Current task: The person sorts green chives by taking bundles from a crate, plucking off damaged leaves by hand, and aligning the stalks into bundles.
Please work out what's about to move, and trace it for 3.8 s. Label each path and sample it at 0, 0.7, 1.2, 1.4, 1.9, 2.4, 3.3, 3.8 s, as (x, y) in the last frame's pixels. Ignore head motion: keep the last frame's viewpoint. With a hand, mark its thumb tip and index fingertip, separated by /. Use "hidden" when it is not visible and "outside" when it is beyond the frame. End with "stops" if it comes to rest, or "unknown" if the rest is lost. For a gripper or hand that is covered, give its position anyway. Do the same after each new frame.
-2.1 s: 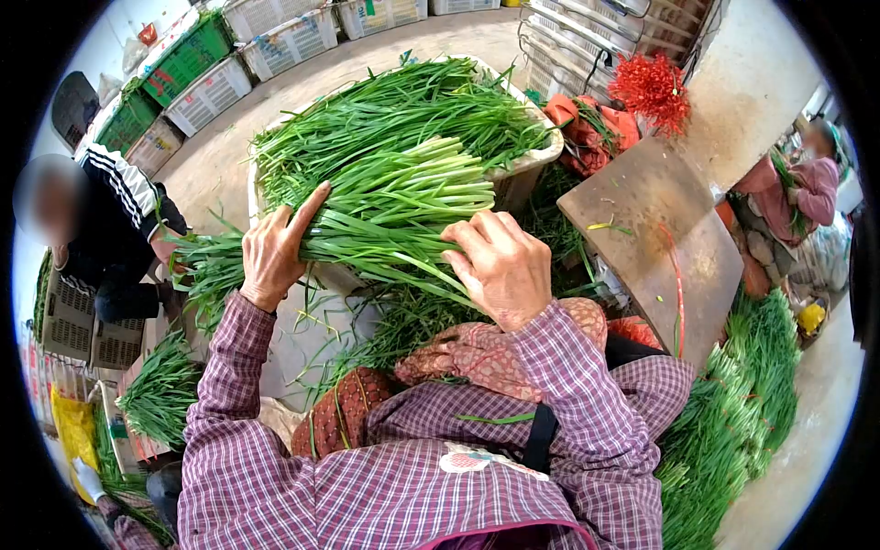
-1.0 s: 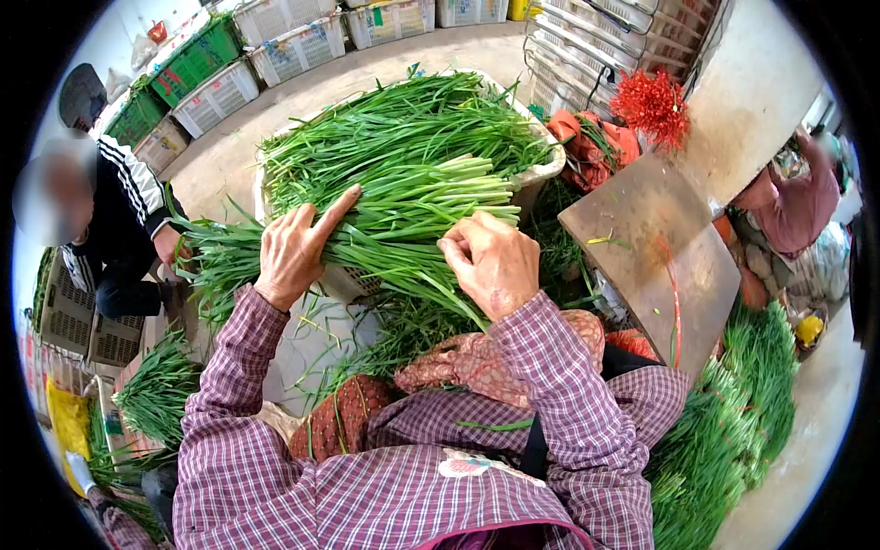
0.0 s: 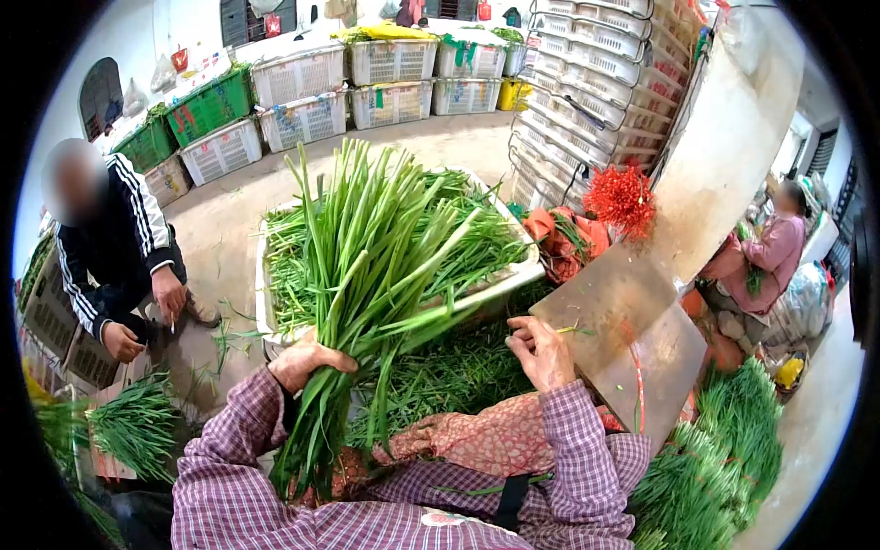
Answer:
trimmed bundle of green chives: (355, 289) (385, 320) (398, 335) (392, 346) (390, 347) (393, 353) (401, 367) (401, 368)
left hand: (355, 371)/(359, 335) (371, 404)/(386, 359) (376, 410)/(384, 374) (368, 415)/(379, 380) (377, 419)/(384, 382) (371, 427)/(381, 383) (383, 431)/(391, 400) (379, 429)/(391, 399)
right hand: (511, 340)/(516, 325) (464, 285)/(460, 266) (496, 266)/(501, 268) (569, 286)/(569, 278) (460, 305)/(474, 292) (461, 315)/(467, 313) (459, 305)/(492, 286) (453, 317)/(464, 309)

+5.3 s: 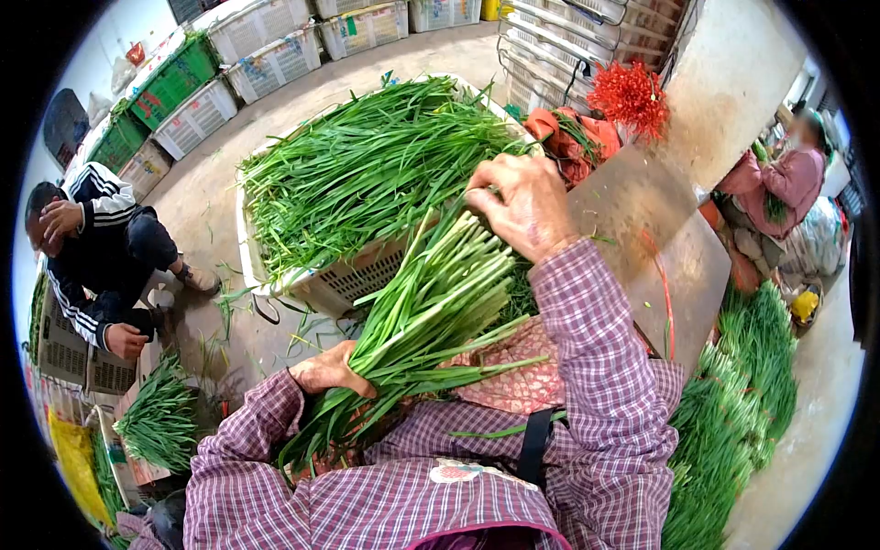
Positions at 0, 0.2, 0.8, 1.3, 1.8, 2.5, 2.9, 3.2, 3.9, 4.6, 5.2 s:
trimmed bundle of green chives: (406, 323) (404, 320) (379, 316) (353, 282) (381, 289) (398, 300) (420, 303) (399, 286) (509, 267) (499, 284) (472, 323)
left hand: (375, 395)/(389, 360) (374, 395)/(389, 355) (360, 387)/(371, 341) (344, 357)/(356, 319) (381, 362)/(391, 317) (387, 385)/(410, 326) (399, 409)/(419, 342) (382, 376)/(399, 333) (526, 343)/(471, 232) (359, 204)/(430, 195) (360, 237)/(453, 191)
right hand: (473, 192)/(480, 192) (503, 185)/(510, 181) (633, 175)/(636, 170) (541, 251)/(541, 248) (407, 251)/(417, 242) (400, 224)/(414, 224) (448, 156)/(463, 162) (582, 192)/(619, 153) (499, 243)/(493, 230) (519, 333)/(495, 290) (533, 331)/(508, 256)

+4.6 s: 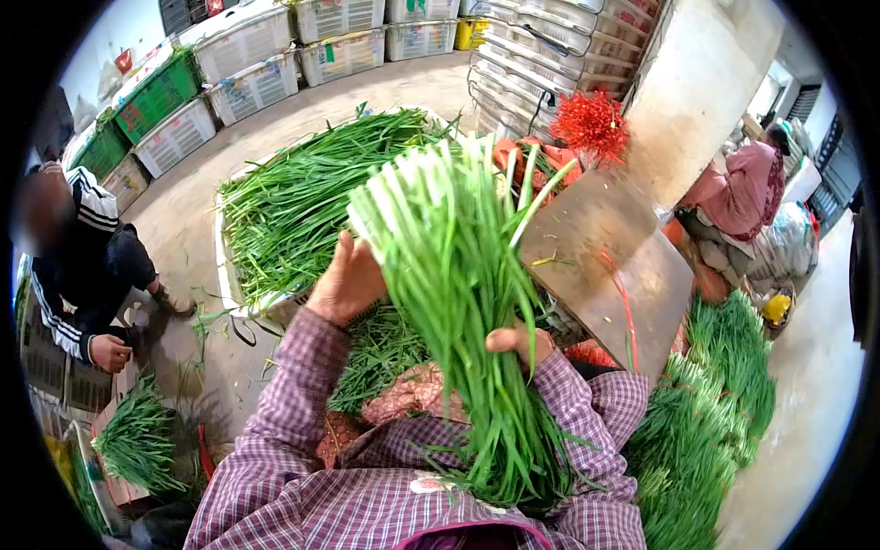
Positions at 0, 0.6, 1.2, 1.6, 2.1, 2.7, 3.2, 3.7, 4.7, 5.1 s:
trimmed bundle of green chives: (461, 302) (437, 337) (427, 337) (415, 332) (424, 340) (447, 336) (447, 343) (457, 339) (405, 224) (385, 249)
left hand: (337, 231)/(399, 223) (336, 260)/(419, 220) (349, 262)/(435, 222) (338, 262)/(424, 228) (341, 270)/(427, 238) (401, 257)/(432, 240) (429, 256)/(432, 232) (447, 258)/(448, 230) (217, 77)/(227, 92) (323, 94)/(349, 123)
right hand: (480, 345)/(459, 309) (490, 340)/(469, 277) (452, 356)/(466, 278) (474, 373)/(476, 277) (522, 311)/(496, 251) (428, 230)/(426, 216) (449, 229)/(451, 209) (444, 230)/(446, 211) (675, 148)/(676, 144) (402, 158)/(405, 150)

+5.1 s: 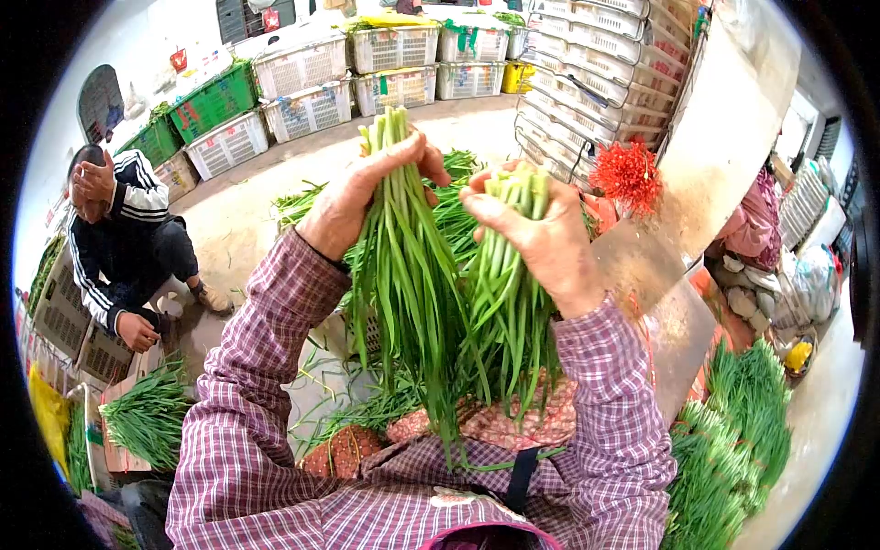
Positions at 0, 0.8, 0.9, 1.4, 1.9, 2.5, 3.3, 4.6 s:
trimmed bundle of green chives: (454, 268) (454, 291) (451, 296) (462, 290) (473, 303) (468, 331) (430, 250) (477, 271)
left hand: (414, 137)/(431, 163) (445, 190)/(455, 198) (442, 205)/(437, 207) (434, 194)/(436, 184) (449, 209)/(470, 196) (486, 269)/(503, 226) (420, 152)/(430, 139) (521, 216)/(516, 194)
right hand: (475, 198)/(477, 192) (457, 238)/(458, 234) (469, 247)/(464, 241) (496, 208)/(497, 206) (473, 206)/(480, 186) (460, 231)/(472, 173) (469, 278)/(481, 205) (576, 352)/(575, 350)

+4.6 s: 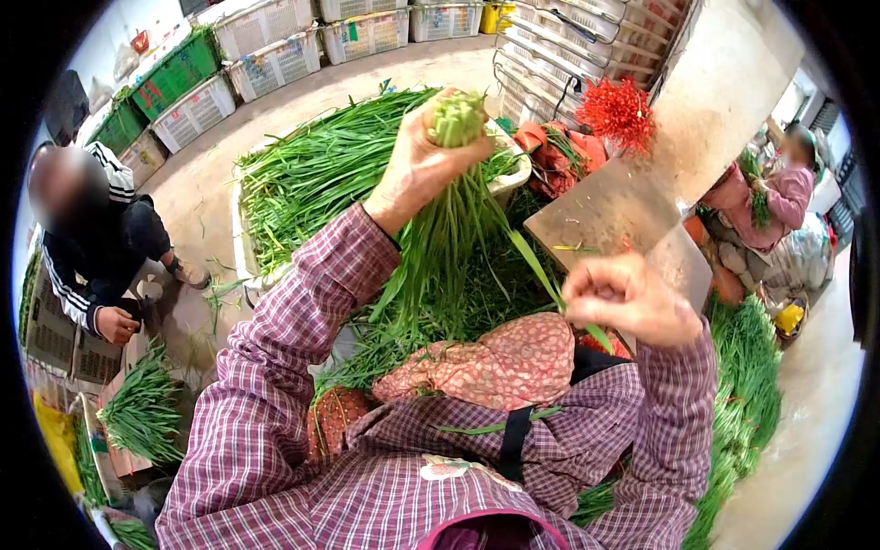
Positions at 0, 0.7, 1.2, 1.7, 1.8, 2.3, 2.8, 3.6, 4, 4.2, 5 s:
trimmed bundle of green chives: (447, 213) (507, 252) (479, 285) (490, 328) (489, 333) (493, 348) (538, 344) (403, 107) (412, 83) (475, 38) (691, 269)
red tie string: (643, 293) (643, 293) (643, 293) (643, 293) (643, 293) (643, 293) (643, 293) (644, 270) (628, 262) (633, 283) (605, 286)
single long chive leaf: hidden hidden (571, 423) (575, 487) (571, 497) (603, 519) hidden hidden hidden hidden hidden
left hand: (498, 145)/(490, 120) (564, 181)/(555, 158) (580, 325)/(600, 282) (578, 433)/(604, 392) (575, 447)/(604, 407) (576, 453)/(584, 445) (571, 427)/(596, 412) outside outside outside (676, 218)/(665, 206)
right hand: (570, 311)/(568, 307) (511, 254)/(519, 249) (559, 376)/(565, 383) (559, 458)/(550, 457) (555, 475)/(546, 462) (602, 502)/(604, 495) (594, 309)/(597, 262) (641, 268)/(645, 274) (573, 240)/(575, 237) (640, 193)/(638, 172) (666, 312)/(705, 274)

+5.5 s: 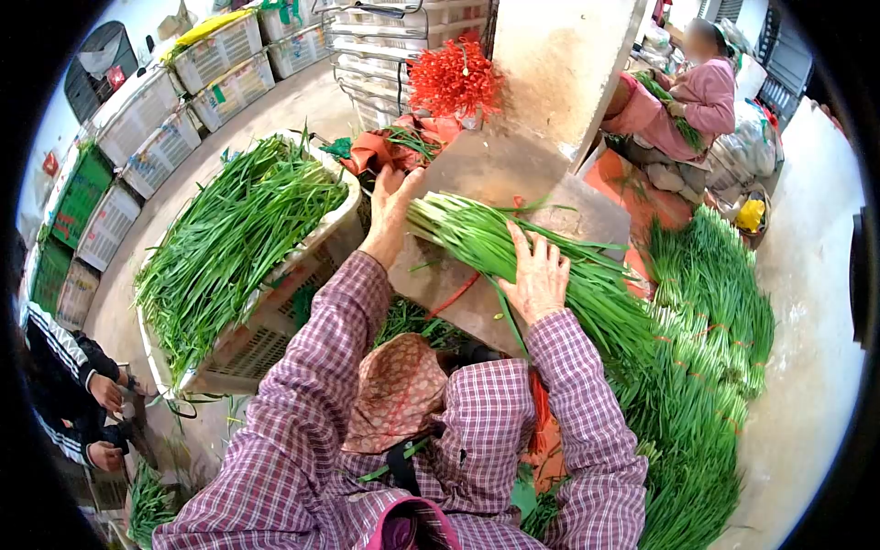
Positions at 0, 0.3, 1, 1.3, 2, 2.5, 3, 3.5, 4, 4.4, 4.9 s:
trimmed bundle of green chives: (523, 258) (517, 259) (443, 252) (348, 217) stops
loose bundle of untrimmed chives: hidden hidden hidden (255, 238) (262, 218) (228, 195) (235, 209) (248, 232) (229, 221) (235, 225) (231, 231)
left hand: (418, 170)/(398, 166) (498, 244)/(504, 230) (361, 186)/(360, 163) (283, 213)/(258, 179) (286, 221)/(270, 198) (214, 196)/(213, 184) (245, 217)/(227, 189) (220, 240)/(221, 193) (255, 177)/(265, 144) (246, 170)/(252, 150) (236, 179)/(240, 150)
right hand: (505, 281)/(516, 223) (496, 297)/(513, 234) (521, 318)/(533, 270) (462, 303)/(468, 251) (309, 244)/(310, 219) (272, 174)/(308, 149) (262, 168)/(297, 156) (295, 180)/(299, 173) (245, 193)/(257, 173) (268, 185)/(285, 173) (266, 182)/(286, 171)

